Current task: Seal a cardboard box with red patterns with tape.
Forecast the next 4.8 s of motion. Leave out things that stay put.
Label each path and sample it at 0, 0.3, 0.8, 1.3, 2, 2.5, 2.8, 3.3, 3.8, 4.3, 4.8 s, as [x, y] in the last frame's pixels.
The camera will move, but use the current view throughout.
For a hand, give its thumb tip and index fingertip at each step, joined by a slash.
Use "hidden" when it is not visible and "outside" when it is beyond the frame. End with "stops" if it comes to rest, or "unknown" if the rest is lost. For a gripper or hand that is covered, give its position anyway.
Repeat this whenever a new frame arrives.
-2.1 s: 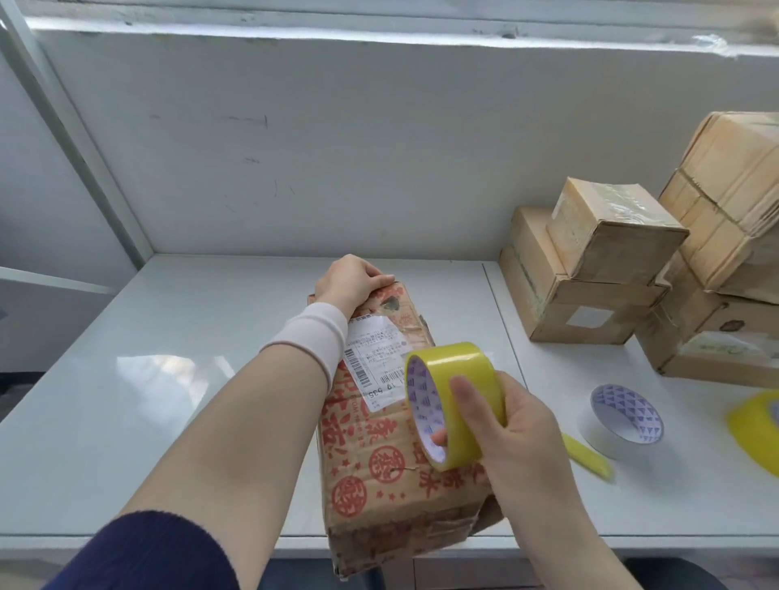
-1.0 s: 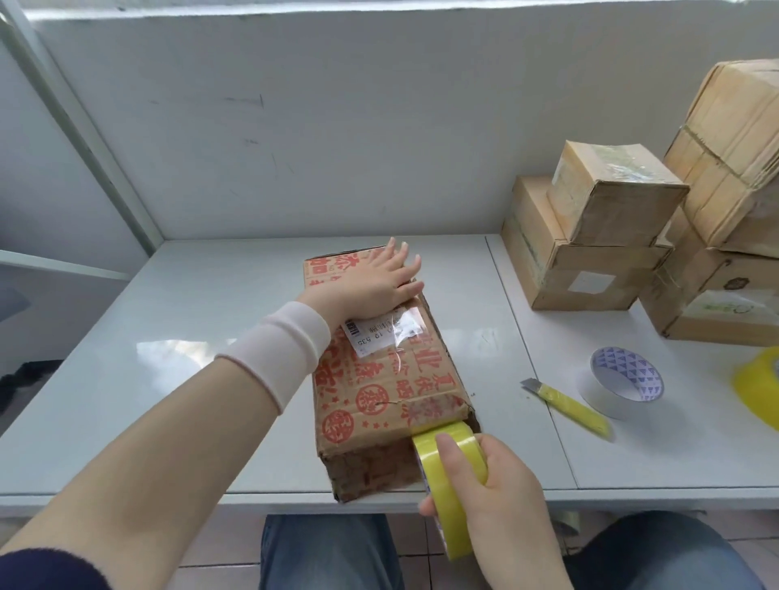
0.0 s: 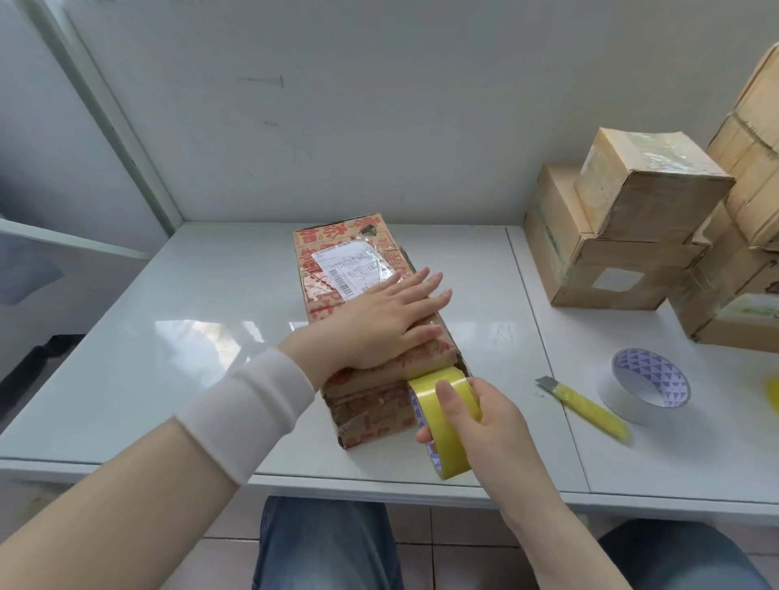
cardboard box with red patterns: [371, 331] [376, 309] stops
yellow tape roll: [446, 422] [437, 393] [434, 436] [439, 426] [435, 430] [437, 429] [433, 432] [417, 462] [429, 401] [434, 272] [448, 252]
yellow utility knife: [585, 408] [585, 408] [585, 408] [572, 398] [453, 368] [438, 359] [510, 373] [531, 401] stops
left hand: [441, 320]/[452, 282] [438, 302]/[453, 274] [385, 333]/[384, 340] [418, 388]/[422, 388] [416, 377]/[414, 392] [416, 376]/[413, 400] [412, 379]/[408, 400] [420, 400]/[415, 416] [433, 341]/[412, 326] [433, 182]/[416, 196] [450, 124]/[431, 135]
right hand: [443, 379]/[433, 391] [437, 396]/[425, 392] [461, 416]/[429, 428] [587, 410]/[585, 381] [457, 373]/[443, 359] [446, 364]/[432, 355] [509, 381]/[500, 371] [516, 384]/[518, 378] [429, 447]/[443, 456] [445, 287]/[464, 315] [436, 287]/[437, 274]

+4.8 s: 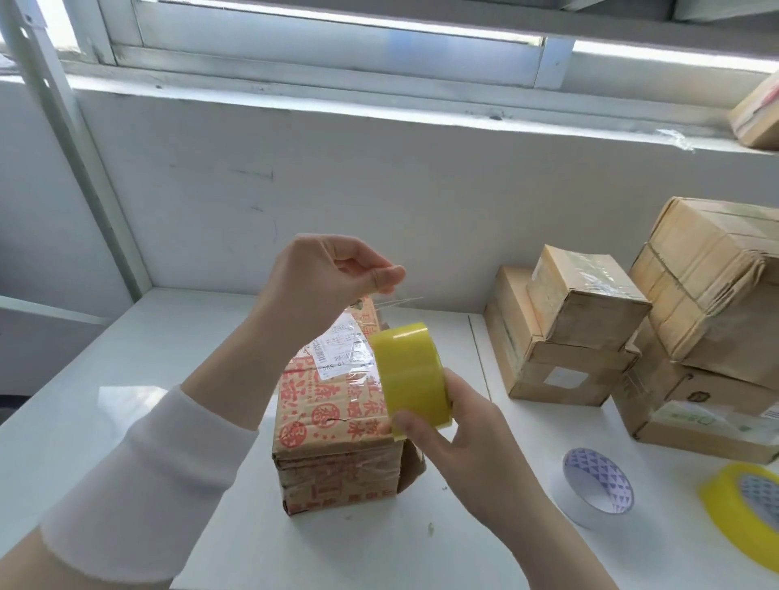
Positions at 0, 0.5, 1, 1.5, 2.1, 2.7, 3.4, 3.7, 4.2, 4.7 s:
cardboard box with red patterns: [338, 408] [338, 408] [338, 408] [338, 408] [349, 401] [352, 402] [354, 406] [359, 430] stops
yellow tape roll: [410, 378] [411, 388] [399, 400] [398, 395] [372, 358] [370, 357] [366, 353] [375, 373] [407, 403] [433, 529]
left hand: [417, 268]/[400, 275] [410, 250]/[391, 259] [376, 214]/[366, 219] [368, 239]/[362, 245] [361, 278]/[353, 285] [358, 285]/[340, 296] [362, 289]/[347, 300] [341, 298]/[330, 313] stops
right hand: [398, 416]/[400, 395] [397, 390]/[393, 385] [396, 394]/[388, 396] [385, 337]/[365, 370] [357, 311]/[344, 338] [347, 304]/[344, 329] [359, 304]/[345, 344] [368, 372]/[366, 382] [408, 399]/[406, 406] [420, 477]/[431, 511]

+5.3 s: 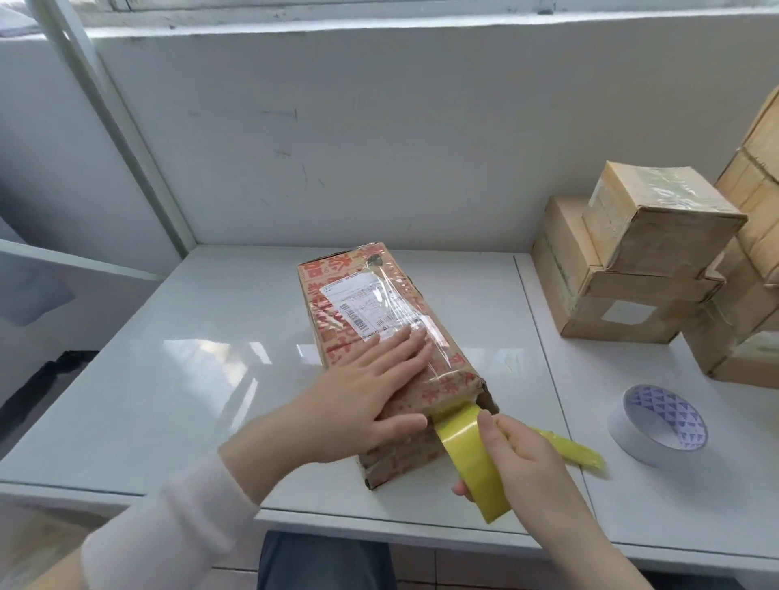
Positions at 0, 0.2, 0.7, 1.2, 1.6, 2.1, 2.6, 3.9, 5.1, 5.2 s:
cardboard box with red patterns: [389, 359] [390, 368] [378, 333] [325, 234] [326, 231] [313, 202] [328, 258] [386, 390] stops
yellow tape roll: [475, 461] [476, 465] [426, 260] [359, 124] [400, 179] [397, 249] [411, 177] [397, 336] [486, 524] [484, 524]
left hand: [427, 419]/[437, 339] [402, 439]/[408, 365] [342, 237]/[357, 222] [311, 150]/[321, 159] [327, 144]/[334, 155] [289, 156]/[292, 117] [308, 173]/[291, 152] [324, 267]/[317, 276] [362, 460]/[359, 386] [379, 504]/[355, 413]
right hand: [473, 409]/[464, 447] [481, 440]/[462, 449] [418, 227]/[402, 231] [352, 90]/[353, 117] [389, 96]/[386, 163] [398, 211]/[388, 235] [418, 115]/[398, 150] [394, 289]/[401, 323] [484, 478]/[471, 491] [480, 477]/[465, 485]

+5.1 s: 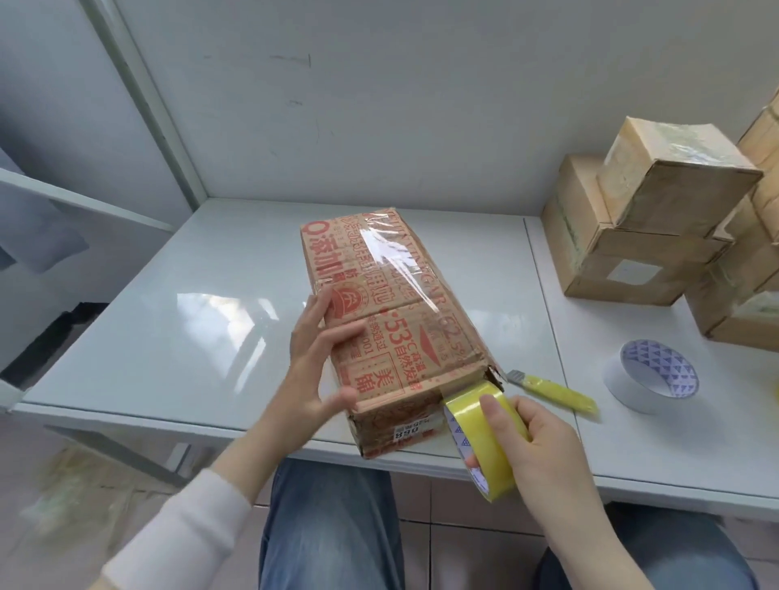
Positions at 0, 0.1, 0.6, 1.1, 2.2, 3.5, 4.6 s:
cardboard box with red patterns: [392, 328] [393, 330] [391, 307] [377, 352] [385, 356] [401, 244] [404, 227]
yellow tape roll: [484, 440] [483, 440] [449, 200] [443, 240] [467, 495] [451, 74] [466, 264]
left hand: [371, 386]/[369, 323] [386, 426]/[366, 346] [296, 206]/[309, 227] [405, 470]/[374, 329] [372, 424]/[355, 377] [416, 198]/[391, 131] [369, 206]/[339, 116]
right hand: [485, 398]/[471, 416] [482, 395]/[467, 411] [449, 108]/[421, 175] [447, 165]/[418, 214] [478, 476]/[446, 451] outside/[426, 34] [468, 224]/[450, 240]

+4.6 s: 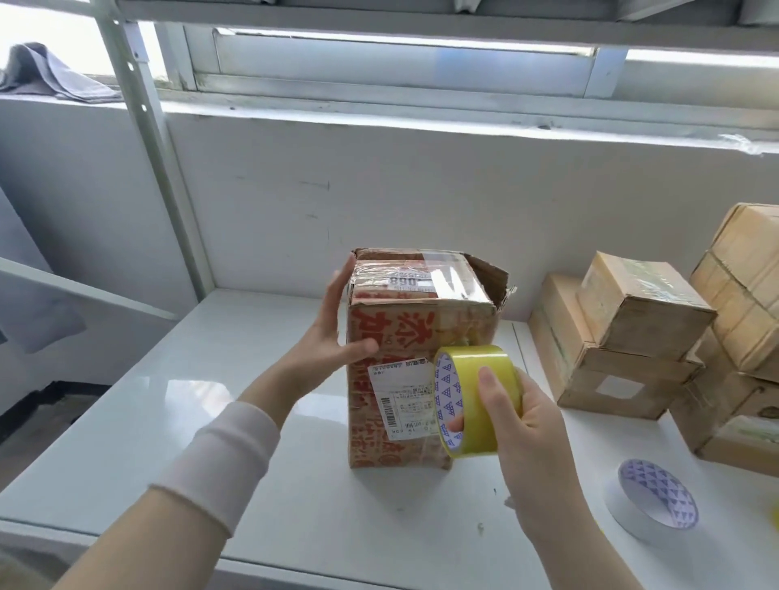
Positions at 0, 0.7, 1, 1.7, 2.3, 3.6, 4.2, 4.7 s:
cardboard box with red patterns: [416, 355] [419, 468] [417, 481] [427, 446] [435, 448] [436, 445] [409, 413] [407, 412]
yellow tape roll: [476, 399] [426, 340] [425, 343] [427, 337] [500, 421] [548, 581] outside outside
left hand: [389, 342]/[362, 254] [360, 347]/[352, 348] [385, 343]/[393, 331] [360, 338]/[369, 320] [363, 335]/[369, 322] [455, 371]/[452, 349] [458, 407]/[459, 371] [457, 517]/[453, 514]
right hand: [478, 363]/[460, 375] [428, 313]/[421, 332] [420, 327]/[413, 342] [420, 334]/[424, 341] [497, 376]/[498, 405] [533, 506]/[535, 547] [473, 535]/[461, 568] [501, 579]/[456, 589]

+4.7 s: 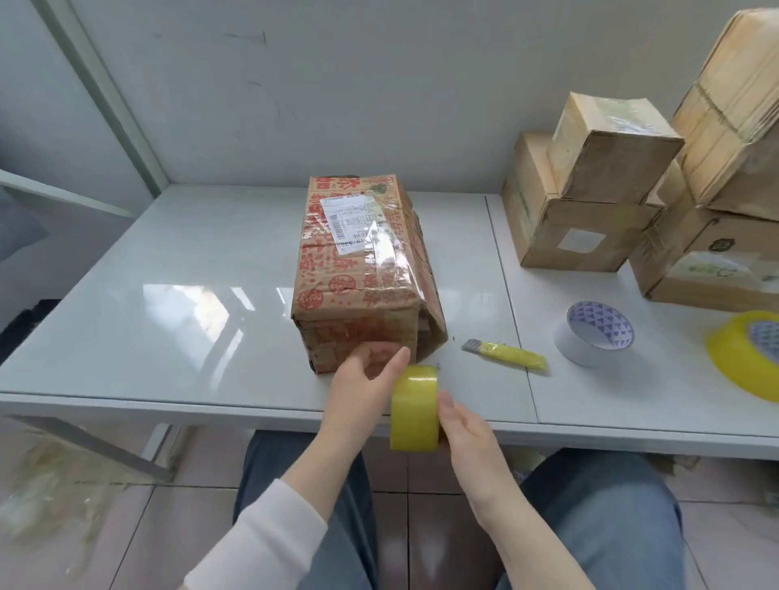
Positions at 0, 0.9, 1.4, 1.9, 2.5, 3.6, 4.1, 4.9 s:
cardboard box with red patterns: [363, 274] [363, 274] [363, 274] [363, 274] [363, 274] [363, 274] [363, 274] [347, 260]
yellow tape roll: [415, 408] [411, 410] [407, 414] [408, 414] [444, 435] [534, 363] [529, 351] [511, 326]
yellow utility knife: [508, 354] [438, 325] [422, 329] [424, 330] [489, 340] [535, 296] hidden hidden
left hand: [408, 350]/[404, 348] [398, 341]/[402, 360] [397, 342]/[400, 363] [397, 343]/[401, 363] [445, 368]/[444, 383] [527, 338]/[504, 307] [528, 325]/[499, 300] [306, 251]/[320, 273]
right hand: [441, 388]/[407, 403] [444, 330]/[440, 319] [438, 334]/[434, 327] [437, 336]/[433, 328] [493, 347]/[489, 336] [535, 299]/[543, 293] [520, 289]/[521, 304] [419, 239]/[381, 273]

